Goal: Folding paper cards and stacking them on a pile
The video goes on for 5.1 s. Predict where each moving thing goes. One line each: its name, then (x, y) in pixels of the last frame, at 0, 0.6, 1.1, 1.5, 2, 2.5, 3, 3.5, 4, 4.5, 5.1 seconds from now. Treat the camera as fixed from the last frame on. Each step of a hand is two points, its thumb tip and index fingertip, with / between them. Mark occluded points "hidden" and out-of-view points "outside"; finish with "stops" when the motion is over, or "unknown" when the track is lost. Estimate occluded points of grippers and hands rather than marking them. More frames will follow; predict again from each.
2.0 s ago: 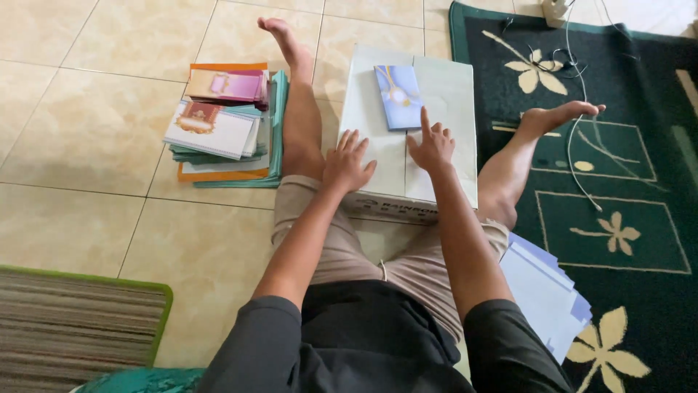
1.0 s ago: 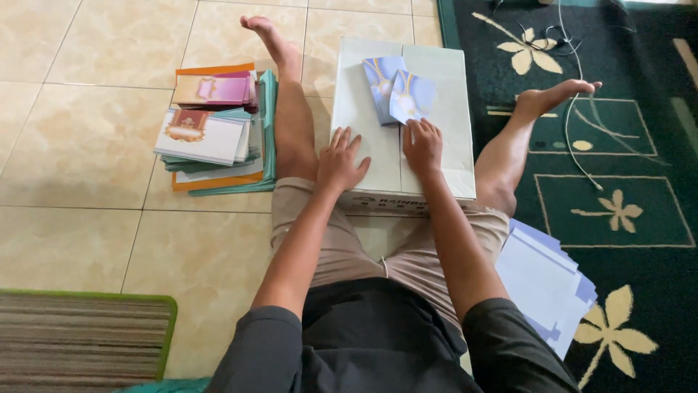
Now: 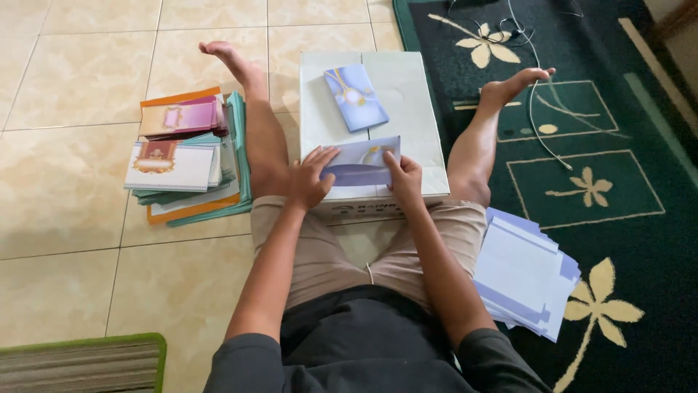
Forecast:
lavender marbled paper card: (361, 163) (361, 186) (364, 185) (363, 187) (359, 186) (364, 189) (362, 189) (362, 187) (360, 188) (363, 186) (387, 188)
left hand: (332, 177)/(341, 150) (337, 166)/(323, 138) (338, 167)/(334, 154) (363, 195)/(354, 173) (335, 185)/(334, 166) (335, 186)/(334, 167) (352, 181)/(349, 161) (344, 172)/(339, 153) (344, 175)/(338, 155) (372, 185)/(365, 163) (354, 201)/(331, 150)
right hand: (387, 152)/(388, 166) (395, 199)/(412, 174) (347, 201)/(356, 175) unknown

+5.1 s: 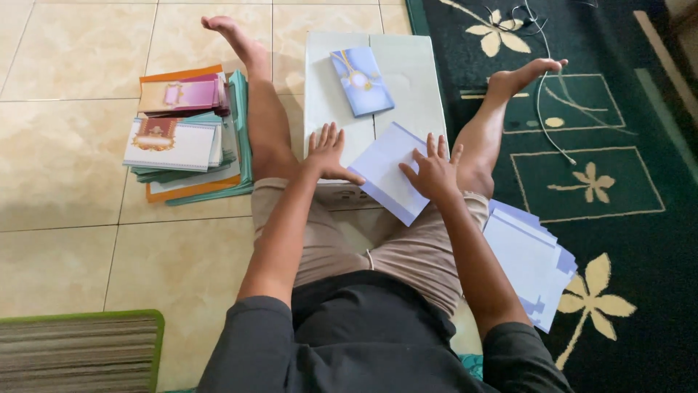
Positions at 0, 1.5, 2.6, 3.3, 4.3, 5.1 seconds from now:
lavender marbled paper card: (397, 172) (388, 205) (524, 269) stops
lavender marbled paper card: (362, 81) (362, 81) (362, 81) (370, 90) (358, 107) (353, 128)
left hand: (363, 184)/(341, 132) (356, 155)/(349, 135) (359, 159)/(353, 141) (358, 160)/(351, 142) (356, 150)/(354, 124) (346, 145)/(346, 120)
right hand: (400, 165)/(410, 152) (407, 203)/(426, 164) (536, 202)/(551, 194) (360, 134)/(376, 116) (395, 117)/(386, 113) (388, 118)/(371, 132)

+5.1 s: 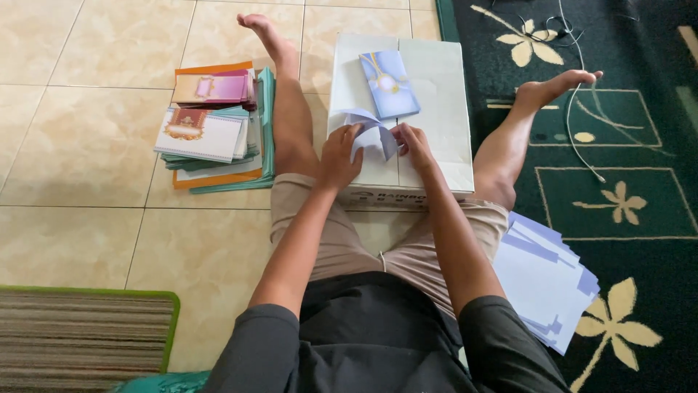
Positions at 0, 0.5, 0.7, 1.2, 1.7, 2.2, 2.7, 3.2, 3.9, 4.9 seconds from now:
lavender marbled paper card: (370, 132) (365, 139) (355, 131) (392, 130) (405, 184) (394, 161) (393, 158) (400, 161) (403, 160) (410, 177)
left hand: (362, 149)/(362, 124) (357, 157)/(362, 142) (375, 170)/(374, 145) (372, 175)/(372, 157) (367, 154)/(344, 126) (381, 178)/(388, 155) (416, 194)/(420, 173) (372, 165)/(373, 143) (407, 166)/(410, 149) (386, 174)/(377, 143)
right hand: (404, 123)/(388, 137) (387, 135)/(384, 132) (396, 129)/(385, 130) (424, 145)/(430, 136) (411, 229)/(386, 254) (376, 185)/(383, 161) (408, 173)/(421, 155) (376, 185)/(395, 165) (418, 150)/(430, 132) (439, 197)/(489, 184)

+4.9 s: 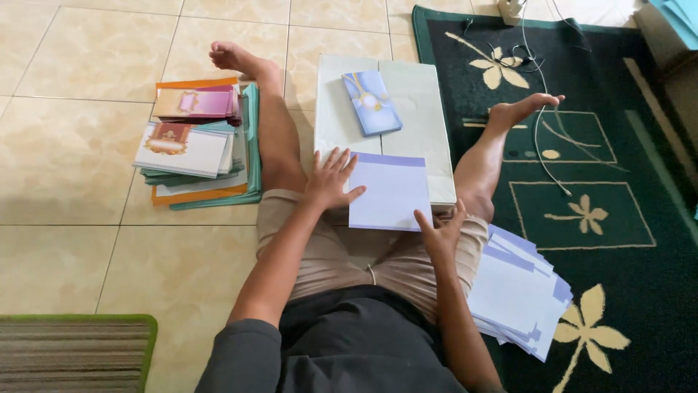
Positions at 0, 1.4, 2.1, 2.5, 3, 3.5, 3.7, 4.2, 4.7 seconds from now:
lavender marbled paper card: (389, 191) (524, 289) stops
lavender marbled paper card: (372, 102) (372, 102) (359, 105) (352, 139) (346, 140) (375, 162) (390, 197) (393, 193) (398, 187)
lavender marbled paper card: hidden hidden (345, 127) (371, 118) stops
left hand: (365, 188)/(356, 158) (362, 178)/(353, 160) (357, 170)/(351, 158) (342, 154)/(343, 169) (337, 146)/(345, 171) (341, 150)/(319, 126) (315, 146)/(315, 131) (375, 197)/(378, 175) (376, 193)/(377, 172)
right hand: (416, 210)/(463, 197) (375, 146)/(385, 123) (399, 129)/(393, 136) (384, 141)/(381, 148) (363, 164)/(364, 154) (409, 165)/(424, 146) (419, 181)/(425, 155) (369, 207)/(379, 182) (372, 201)/(380, 180)

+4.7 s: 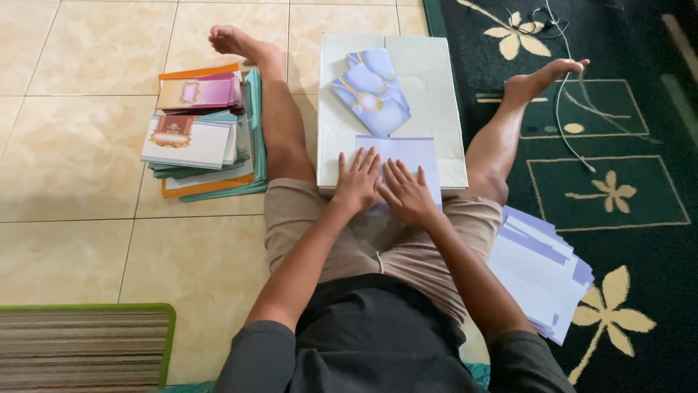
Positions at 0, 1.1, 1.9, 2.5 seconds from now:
lavender marbled paper card: (398, 175) (397, 178) (396, 178) (393, 197)
left hand: (378, 179)/(379, 157) (366, 163)/(365, 142) (371, 158)/(367, 136) (375, 173)/(344, 121)
right hand: (373, 189)/(382, 167) (357, 189)/(371, 165) (407, 152)/(424, 130) (416, 190)/(425, 190)

